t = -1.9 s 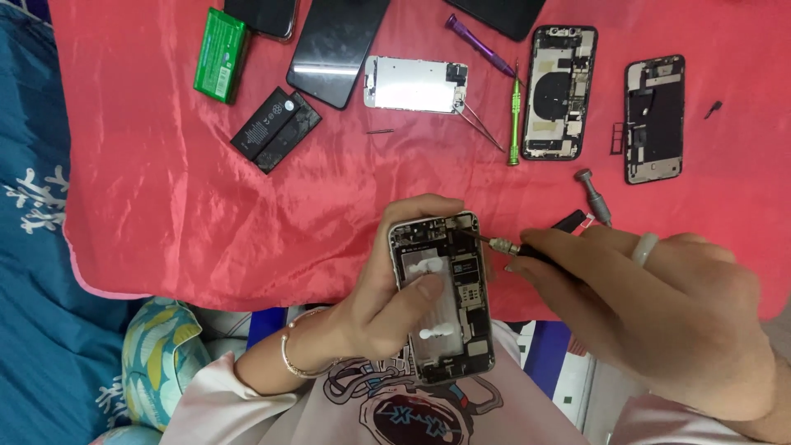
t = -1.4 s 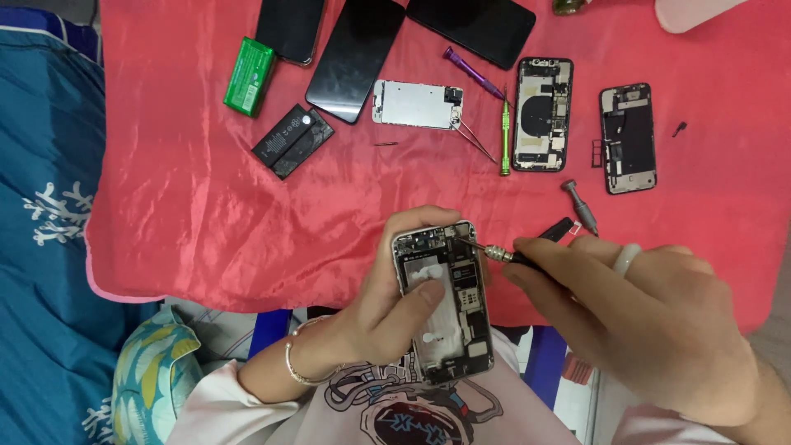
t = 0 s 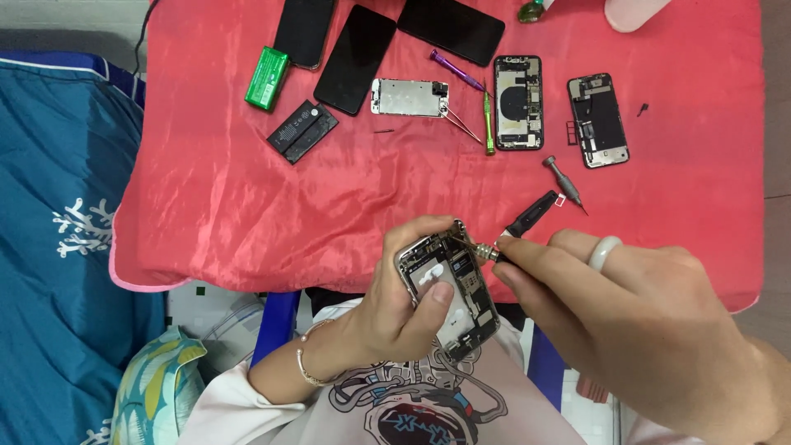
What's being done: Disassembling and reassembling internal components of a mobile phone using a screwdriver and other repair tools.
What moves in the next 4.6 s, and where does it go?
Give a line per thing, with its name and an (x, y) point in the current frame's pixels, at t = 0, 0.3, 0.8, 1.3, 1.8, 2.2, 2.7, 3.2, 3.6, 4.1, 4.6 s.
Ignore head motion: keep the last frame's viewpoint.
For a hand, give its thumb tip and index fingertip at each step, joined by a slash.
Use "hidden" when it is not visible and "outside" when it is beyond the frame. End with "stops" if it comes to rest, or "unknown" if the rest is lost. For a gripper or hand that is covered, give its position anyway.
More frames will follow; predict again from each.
right hand: (510, 270)/(514, 245) (515, 282)/(496, 265) (519, 277)/(500, 261) (512, 270)/(512, 237) (518, 272)/(500, 257) (510, 272)/(500, 250) (567, 289)/(508, 250) (521, 292)/(506, 279) (535, 301)/(498, 260) (512, 277)/(503, 246) (535, 298)/(501, 276)

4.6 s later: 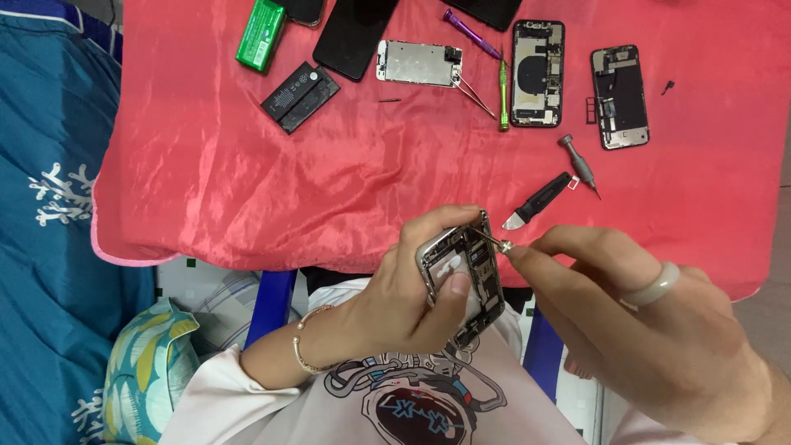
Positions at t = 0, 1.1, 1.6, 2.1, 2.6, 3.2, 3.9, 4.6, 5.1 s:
opened white iPhone housing: (463, 282) (454, 273) (450, 267) (444, 259) (442, 160) (447, 124) (465, 144) (482, 123) (476, 138)
black-handled screwdriver: (507, 247) (498, 240) (490, 231) (488, 225) (509, 167) (454, 192) (492, 212) (569, 121) (554, 123)
left hand: (457, 273)/(461, 211) (451, 259)/(454, 200) (446, 253)/(452, 195) (438, 243)/(448, 189) (430, 146)/(426, 107) (383, 63)/(438, 45) (386, 40)/(433, 20) (405, 31)/(452, 21) (407, 30)/(458, 12)
right hand: (555, 292)/(520, 268) (527, 261)/(514, 251) (518, 245)/(508, 241) (508, 237)/(505, 230) (495, 177)/(502, 149) (456, 164)/(451, 159) (492, 177)/(484, 167) (516, 129)/(518, 123) (512, 140)/(512, 136)

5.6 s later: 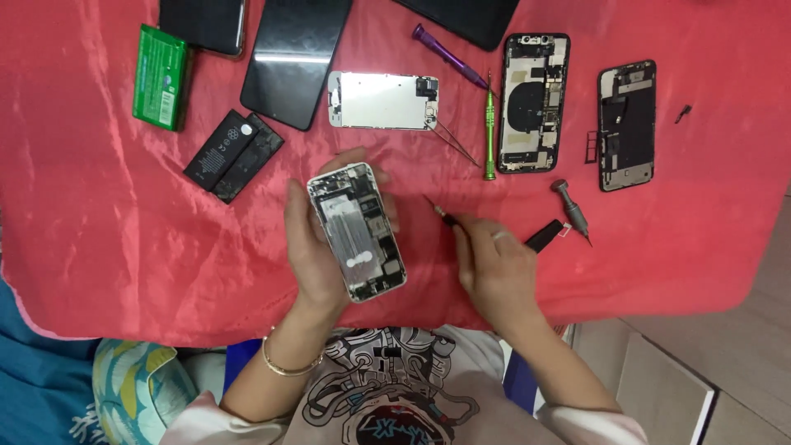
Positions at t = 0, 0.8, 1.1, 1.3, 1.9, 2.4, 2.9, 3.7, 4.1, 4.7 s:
opened white iPhone housing: (357, 232) (384, 302) (399, 330) (400, 355) (398, 371) (394, 360) (400, 305) (398, 300) (398, 306) (385, 339)
black-handled screwdriver: (451, 222) (472, 229) stops
metal tweezers: (456, 143) (504, 171) (486, 238) (486, 256) (479, 258) (473, 255) (488, 247) (498, 254) (509, 241) (492, 211)
left hand: (290, 182)/(360, 147) (330, 241)/(425, 200) (355, 277)/(449, 204) (361, 299)/(457, 224) (367, 316)/(458, 235) (358, 302)/(453, 229) (349, 243)/(439, 190) (339, 240)/(442, 191) (340, 256)/(433, 192) (286, 277)/(436, 177)
right hand: (458, 227)/(460, 222) (523, 184)/(515, 167) (506, 238)/(506, 231) (518, 247)/(516, 258) (533, 273)/(500, 265) (507, 265)/(493, 264) (499, 257)/(511, 247) (510, 269)/(517, 255) (519, 249)/(526, 240) (499, 240)/(500, 217)

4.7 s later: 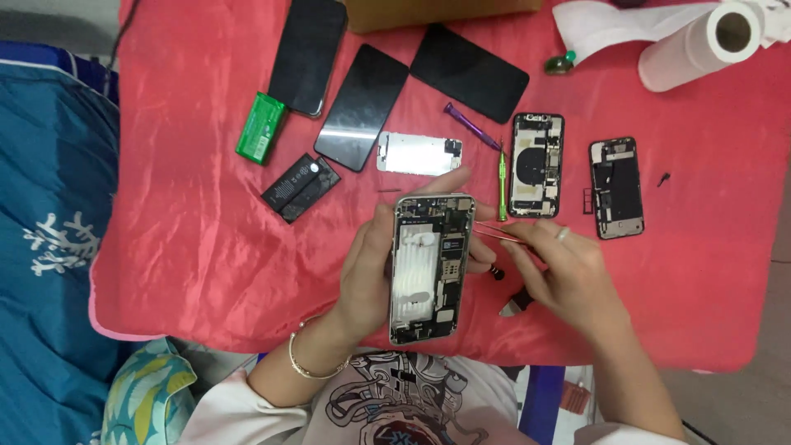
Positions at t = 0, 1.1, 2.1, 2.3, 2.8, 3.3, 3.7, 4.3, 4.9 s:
opened white iPhone housing: (430, 268) (422, 262) (419, 243) (427, 244) (390, 238) (453, 220) (425, 248) (424, 246) (426, 236)
metal tweezers: (503, 234) (482, 232) (487, 236) stops
left hand: (384, 203)/(466, 175) (381, 200)/(455, 170) (342, 211)/(371, 196) (330, 206)/(356, 188) (312, 206)/(342, 191) (352, 237)/(355, 221) (371, 263)/(369, 264) (377, 258)/(373, 260) (425, 142)/(429, 144)
right hand: (509, 245)/(509, 228) (486, 234)/(500, 239) (440, 243)/(416, 239) (449, 248)/(422, 239) (393, 258)/(389, 234) (474, 233)/(460, 217) (448, 257)/(439, 242) (437, 263)/(436, 235) (436, 275)/(446, 235)

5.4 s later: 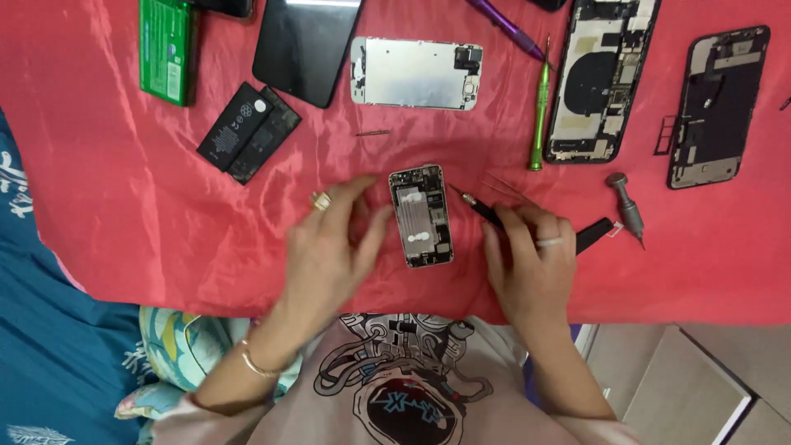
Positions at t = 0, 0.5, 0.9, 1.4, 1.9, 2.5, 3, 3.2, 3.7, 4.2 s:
opened white iPhone housing: (421, 216) (418, 232) (409, 246) (393, 236) (389, 258) (377, 243) stops
black-handled screwdriver: (484, 211) (462, 242) (496, 244) (487, 231) (481, 243) (439, 229) stops
left hand: (392, 212)/(382, 184) (402, 242)/(398, 229) (376, 248)/(401, 228) (387, 270)/(362, 223) (414, 283)/(397, 218) (395, 257)/(379, 193) stops
right hand: (490, 224)/(500, 210) (460, 263)/(454, 250) (493, 252)/(493, 238) (482, 241)/(484, 221) (478, 251)/(470, 232) (426, 233)/(412, 213) stops

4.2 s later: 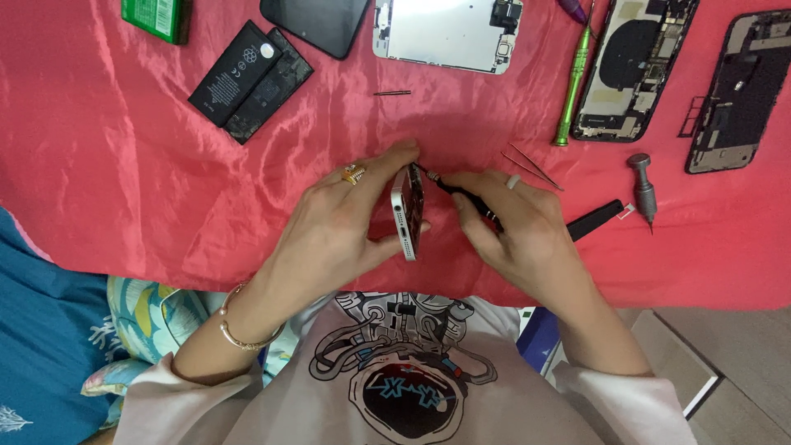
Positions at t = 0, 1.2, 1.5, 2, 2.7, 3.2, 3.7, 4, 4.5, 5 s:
left hand: (424, 230)/(413, 151) (424, 242)/(413, 158) (412, 247)/(404, 159) (411, 238)/(397, 163) (415, 239)/(406, 158) (416, 237)/(409, 165) (421, 230)/(412, 148) (431, 232)/(421, 167) (436, 222)/(414, 196) (434, 219)/(416, 194)
right hand: (459, 201)/(445, 179) (461, 201)/(439, 170) (439, 206)/(422, 171) (442, 192)/(426, 180) (432, 191)/(431, 188) (458, 195)/(438, 185) (447, 193)/(440, 186) (451, 190)/(437, 186) (452, 186)/(437, 180) (444, 187)/(440, 170)

